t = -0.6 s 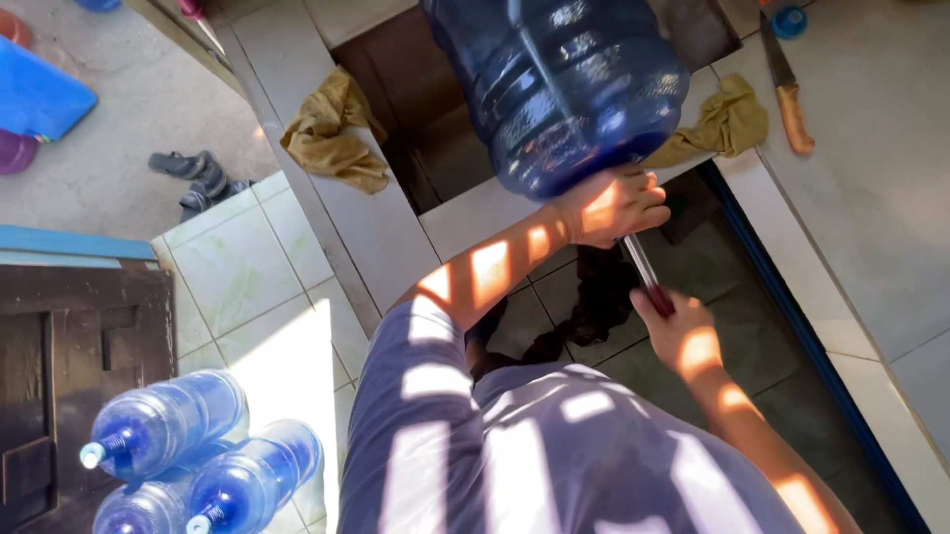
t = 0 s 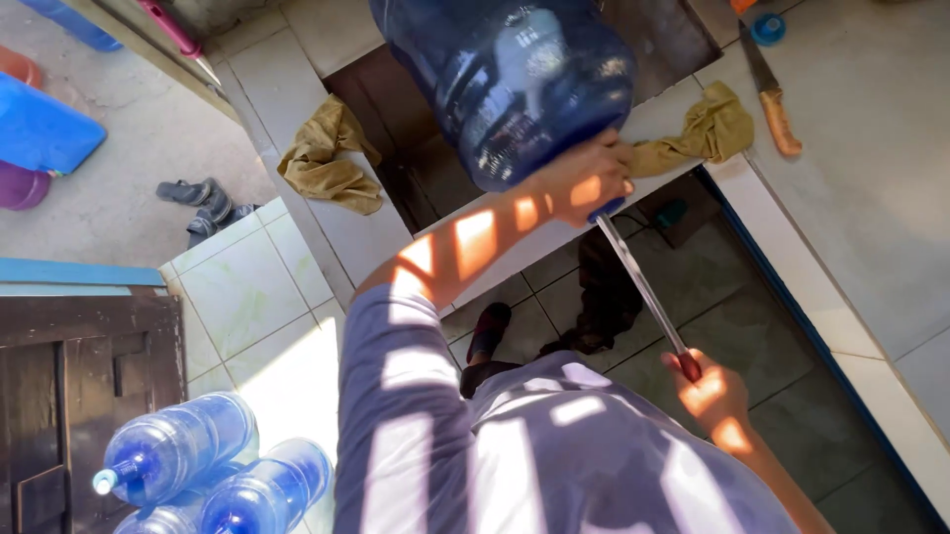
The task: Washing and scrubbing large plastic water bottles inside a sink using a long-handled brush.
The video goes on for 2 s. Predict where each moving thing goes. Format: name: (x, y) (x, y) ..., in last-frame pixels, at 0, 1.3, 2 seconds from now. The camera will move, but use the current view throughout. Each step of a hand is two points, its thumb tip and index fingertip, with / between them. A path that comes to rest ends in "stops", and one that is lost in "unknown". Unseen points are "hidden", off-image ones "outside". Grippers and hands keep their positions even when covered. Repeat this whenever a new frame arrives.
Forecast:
large blue plastic water bottle: (512, 77) (527, 79) (545, 74)
long metal brush with red handle: (658, 311) (636, 288) (621, 260)
left hand: (581, 211)/(609, 198) (600, 231)/(626, 219) (619, 235)/(641, 223)
right hand: (658, 345)/(674, 354) (637, 343)/(657, 361) (610, 296)/(631, 314)

